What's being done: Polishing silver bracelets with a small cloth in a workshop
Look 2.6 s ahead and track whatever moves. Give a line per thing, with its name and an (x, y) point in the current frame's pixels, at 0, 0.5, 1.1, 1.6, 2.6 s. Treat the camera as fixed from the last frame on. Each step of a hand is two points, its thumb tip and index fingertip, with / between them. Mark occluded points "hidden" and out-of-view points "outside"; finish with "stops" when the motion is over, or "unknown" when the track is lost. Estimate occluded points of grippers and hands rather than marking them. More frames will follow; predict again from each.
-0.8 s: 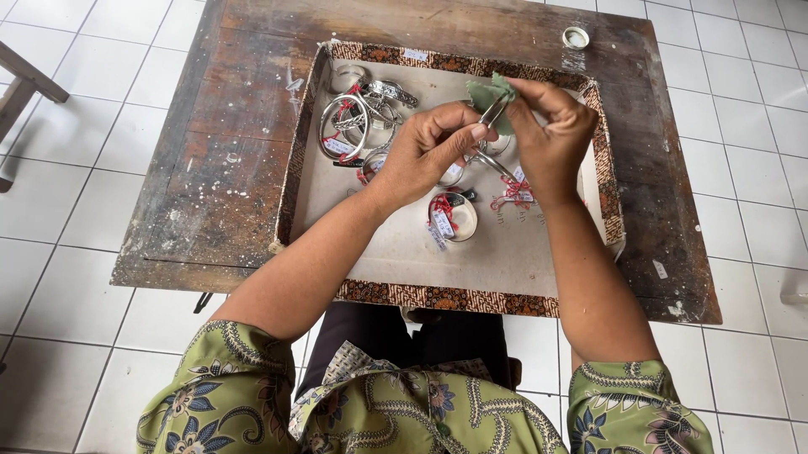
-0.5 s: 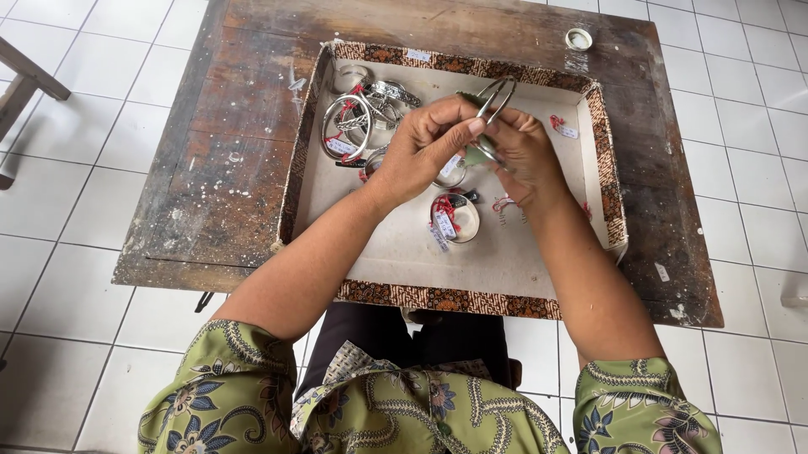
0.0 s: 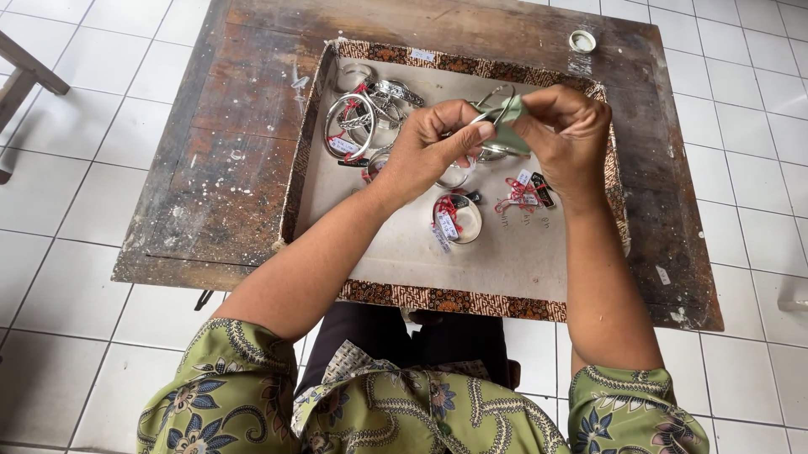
silver double-band bracelet: (496, 113) (461, 98) (493, 114) (447, 86) (465, 105)
small green polishing cloth: (506, 122) (505, 120) (499, 119) (529, 82) (508, 88)
left hand: (491, 127)/(482, 144) (445, 92)/(455, 105) (477, 107)/(481, 118) (467, 109)/(468, 86) (483, 123)/(486, 119)
right hand: (505, 109)/(513, 107) (517, 117)/(505, 105) (500, 105)/(507, 98) (544, 79)/(536, 92) (518, 85)/(519, 72)

